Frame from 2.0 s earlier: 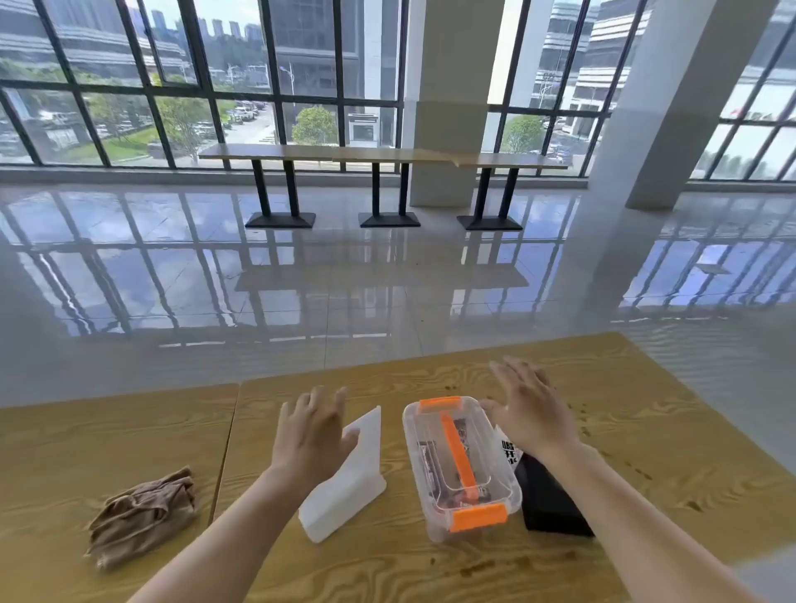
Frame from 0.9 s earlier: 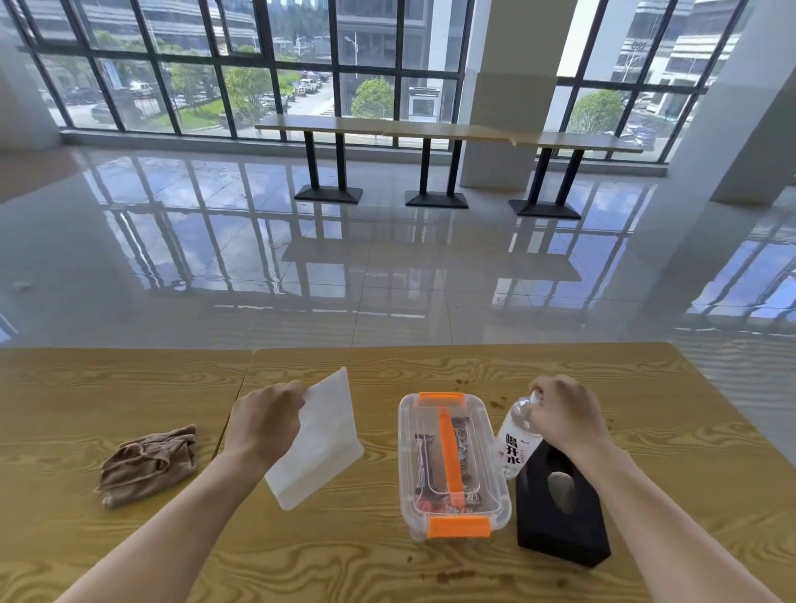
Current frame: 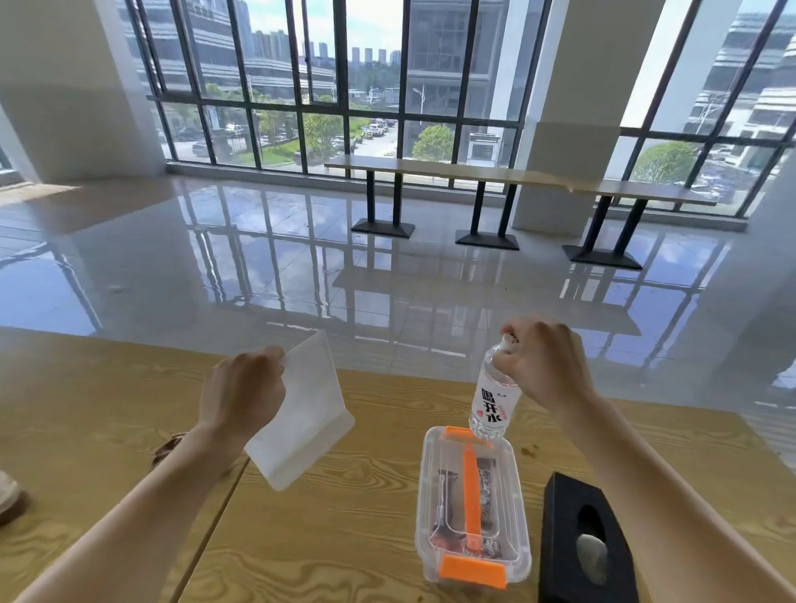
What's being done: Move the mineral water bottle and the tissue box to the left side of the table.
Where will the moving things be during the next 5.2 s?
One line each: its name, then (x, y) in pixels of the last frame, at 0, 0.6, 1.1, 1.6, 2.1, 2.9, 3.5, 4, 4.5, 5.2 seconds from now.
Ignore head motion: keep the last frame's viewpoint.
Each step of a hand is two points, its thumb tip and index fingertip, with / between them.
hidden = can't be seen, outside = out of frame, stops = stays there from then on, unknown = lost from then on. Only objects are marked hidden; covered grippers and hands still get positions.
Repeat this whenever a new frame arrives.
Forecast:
white acrylic sign stand: (302, 410) (168, 427) (82, 433) (100, 430) (108, 435) (124, 437) (108, 427) stops
clear mineral water bottle: (495, 394) (353, 395) (215, 384) (184, 378) (186, 379) (189, 378) stops
left hand: (264, 370)/(267, 381) (103, 379)/(117, 385) (4, 401)/(11, 405) (32, 390)/(43, 392) (42, 398)/(50, 399) (84, 385)/(71, 360) (161, 370)/(156, 338) (245, 394)/(246, 358) (356, 418)/(357, 382) (438, 470)/(429, 445)
right hand: (505, 352)/(509, 336) (344, 346)/(346, 327) (205, 344)/(210, 329) (167, 349)/(172, 335) (171, 345)/(173, 341) (170, 345)/(171, 329) (216, 356)/(223, 336) (295, 392)/(311, 369) (415, 429)/(427, 408) (500, 479)/(516, 479)

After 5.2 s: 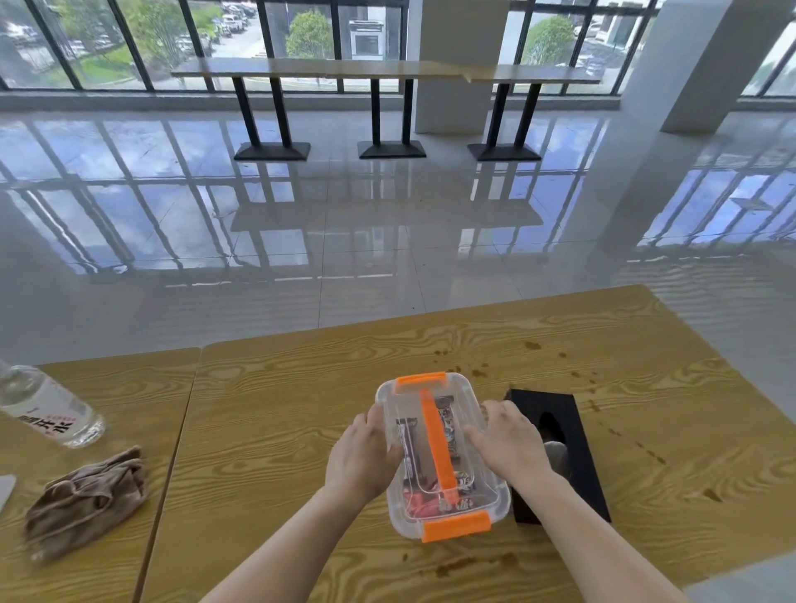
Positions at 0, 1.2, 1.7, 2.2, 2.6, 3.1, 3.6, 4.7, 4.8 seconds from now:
clear plastic box with orange handle: (439, 454) (326, 446) (138, 517) outside outside outside outside outside outside
left hand: (402, 435)/(385, 408) (290, 430)/(297, 403) (57, 520)/(63, 471) outside outside outside outside (322, 438)/(319, 394) (360, 432)/(355, 391)
right hand: (467, 423)/(481, 416) (365, 405)/(378, 409) (176, 462)/(201, 458) outside outside outside outside (367, 426)/(381, 399) (403, 422)/(417, 396)

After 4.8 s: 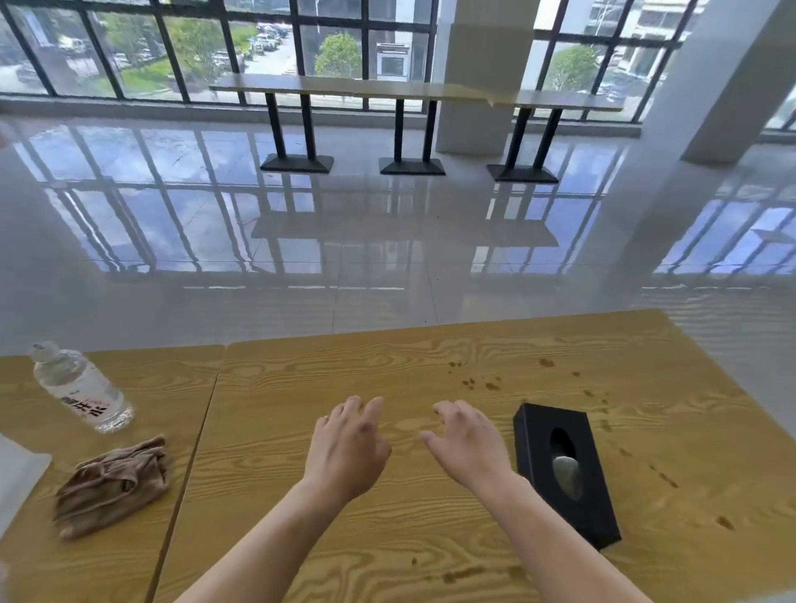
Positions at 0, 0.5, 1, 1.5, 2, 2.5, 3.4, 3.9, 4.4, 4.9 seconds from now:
black tissue box: (566, 472) (566, 472) (573, 466) (567, 459) (466, 429) (298, 413) (187, 357) (170, 357) (167, 365) (161, 368)
left hand: (381, 432)/(378, 392) (490, 450)/(486, 426) (554, 456)/(525, 430) (554, 457)/(531, 433) (456, 428)/(435, 408) (288, 413)/(265, 402) (171, 357)/(131, 356) (173, 364)/(139, 353) (184, 383)/(167, 375) (161, 393)/(153, 363)
right hand: (423, 425)/(437, 402) (556, 444)/(571, 425) (584, 464)/(601, 460) (572, 452)/(593, 451) (470, 420)/(486, 413) (304, 400)/(320, 390) (189, 342)/(198, 335) (175, 343)/(185, 336) (173, 345)/(178, 332) (168, 346)/(176, 342)

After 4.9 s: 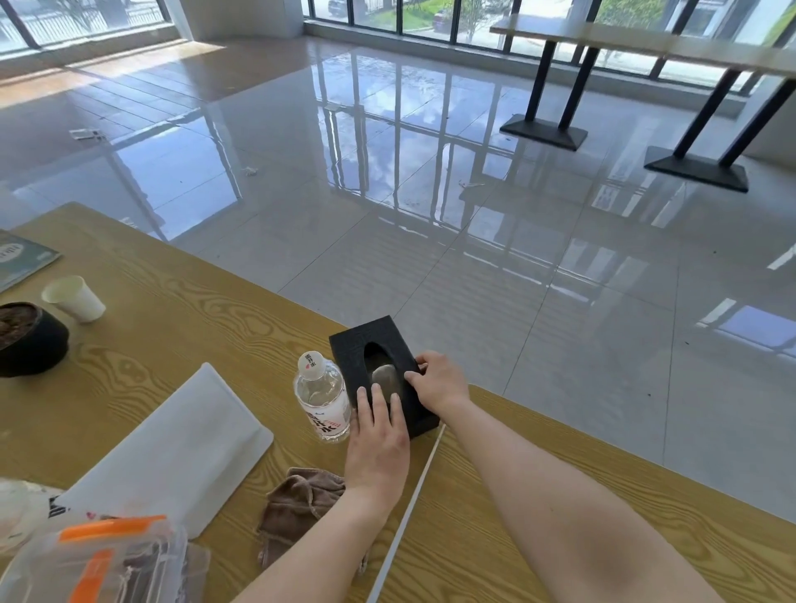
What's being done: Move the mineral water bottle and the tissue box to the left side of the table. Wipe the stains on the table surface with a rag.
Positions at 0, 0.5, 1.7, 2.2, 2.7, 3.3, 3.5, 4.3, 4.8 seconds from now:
brown rag: (298, 510) (298, 510) (393, 561) outside outside outside outside outside outside
left hand: (384, 432)/(387, 388) (360, 545)/(352, 494) outside/(283, 572) outside outside outside outside outside outside
right hand: (406, 371)/(412, 364) (432, 428)/(436, 401) outside/(407, 568) outside outside outside outside outside outside

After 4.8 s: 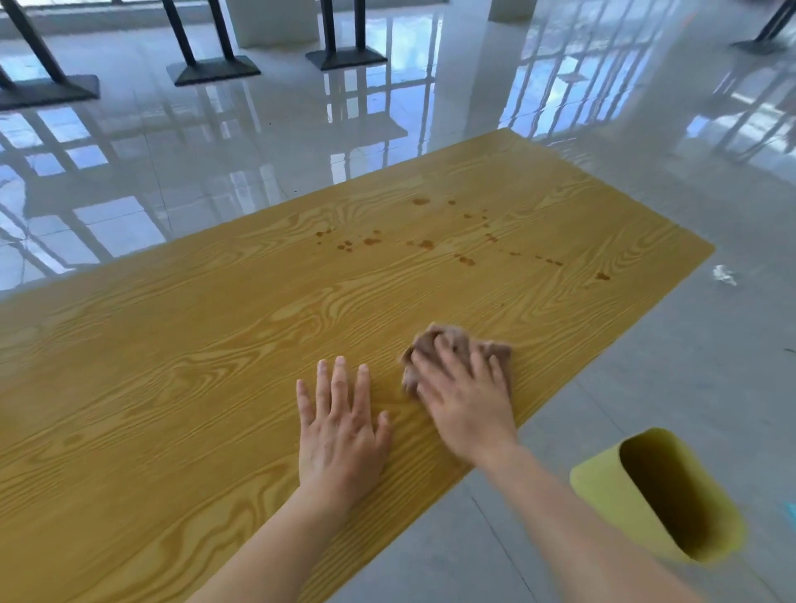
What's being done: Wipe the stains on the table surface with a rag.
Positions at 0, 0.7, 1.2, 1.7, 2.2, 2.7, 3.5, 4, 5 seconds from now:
brown rag: (453, 362) (530, 297) (518, 283) (565, 284) (602, 265) (599, 236) (533, 271) (540, 252) (508, 233)
left hand: (386, 409)/(362, 367) (438, 352)/(415, 311) (435, 351)/(414, 309) (435, 356)/(412, 321) (487, 314)/(456, 290) (488, 313)/(459, 284) (490, 303)/(466, 272) (490, 306)/(464, 276) (488, 305)/(454, 278)
right hand: (423, 378)/(422, 344) (499, 307)/(497, 283) (485, 289)/(485, 265) (532, 288)/(532, 266) (567, 267)/(574, 249) (568, 239)/(569, 224) (520, 297)/(503, 273) (524, 276)/(510, 251) (491, 254)/(478, 232)

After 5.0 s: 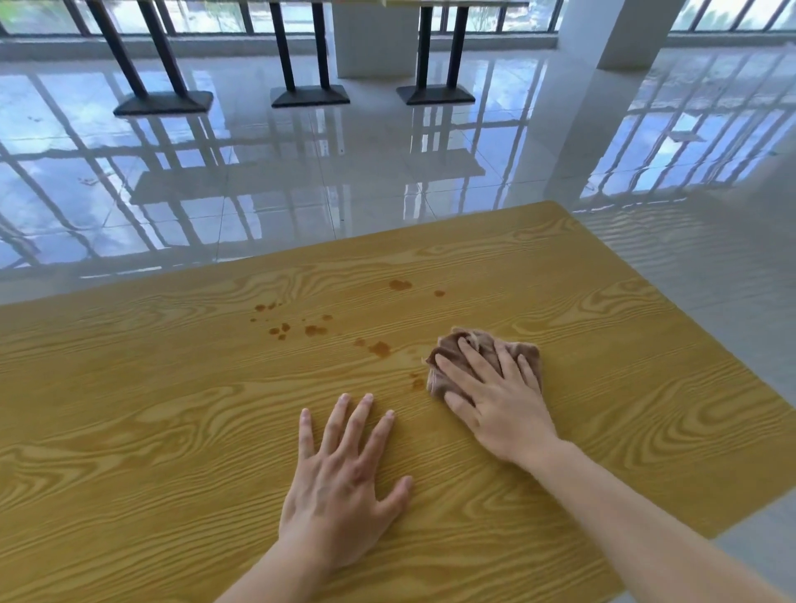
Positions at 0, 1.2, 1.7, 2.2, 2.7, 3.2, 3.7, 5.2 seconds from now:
brown rag: (481, 366) (490, 352) (464, 338) (421, 334) (441, 329) (489, 328) (508, 308) (468, 281)
left hand: (412, 477)/(389, 412) (326, 423)/(304, 373) (327, 421)/(304, 369) (327, 422)/(304, 371) (313, 416)/(302, 372) (313, 419)/(301, 374) (334, 391)/(303, 364) (338, 396)/(301, 367)
right hand: (449, 391)/(442, 352) (444, 360)/(449, 329) (422, 344)/(427, 315) (383, 344)/(382, 314) (400, 339)/(404, 310) (450, 336)/(457, 308) (470, 310)/(479, 289) (440, 291)/(434, 268)

